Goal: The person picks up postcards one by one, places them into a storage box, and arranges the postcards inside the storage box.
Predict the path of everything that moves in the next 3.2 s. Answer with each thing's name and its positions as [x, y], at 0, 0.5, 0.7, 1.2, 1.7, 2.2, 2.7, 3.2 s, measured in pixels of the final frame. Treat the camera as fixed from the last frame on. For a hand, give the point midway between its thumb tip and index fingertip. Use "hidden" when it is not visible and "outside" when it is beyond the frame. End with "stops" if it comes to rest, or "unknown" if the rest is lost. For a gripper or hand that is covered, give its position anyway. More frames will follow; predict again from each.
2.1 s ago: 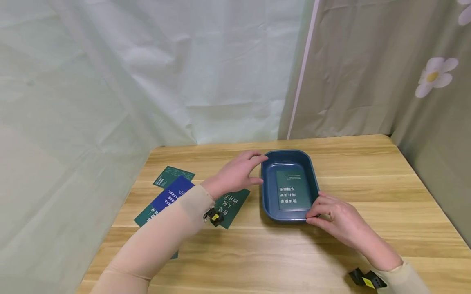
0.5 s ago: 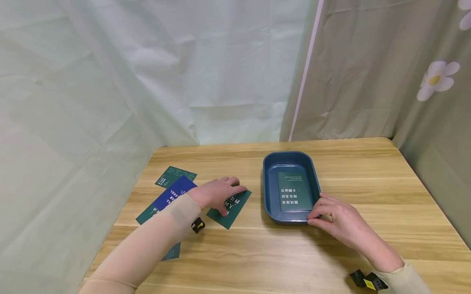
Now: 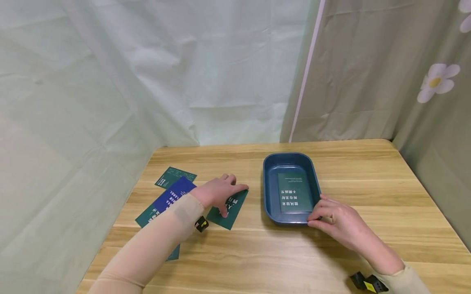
green postcard with three short lines of white text: [227, 207] [226, 207] [226, 207] [225, 206] [224, 207] [224, 206] [228, 205] [236, 199]
left hand: [230, 203] [229, 201] [229, 201] [228, 200] [223, 194] [222, 187] [221, 185] [229, 178]

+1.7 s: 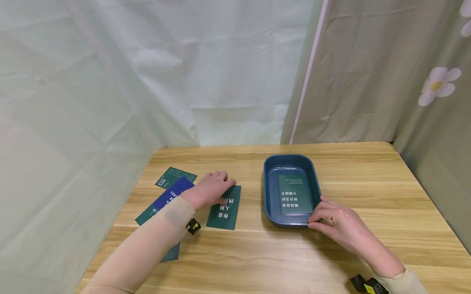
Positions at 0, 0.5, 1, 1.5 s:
green postcard with three short lines of white text: [224, 207] [224, 207] [228, 206] [237, 200]
left hand: [223, 195] [222, 188] [221, 186] [229, 179]

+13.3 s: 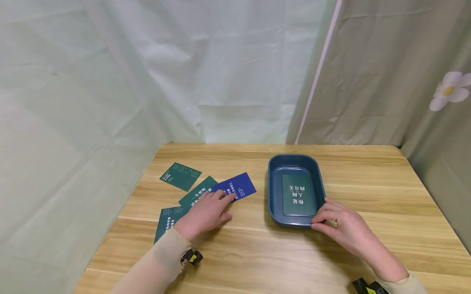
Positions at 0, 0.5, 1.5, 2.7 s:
left hand: [226, 205] [234, 180] [239, 183] [232, 173]

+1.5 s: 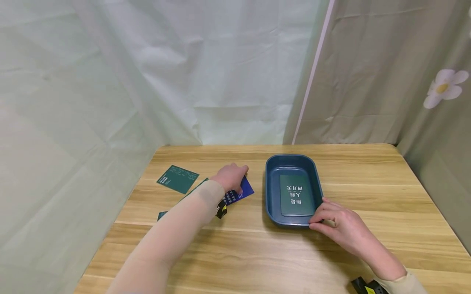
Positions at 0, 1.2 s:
left hand: [237, 185] [230, 174]

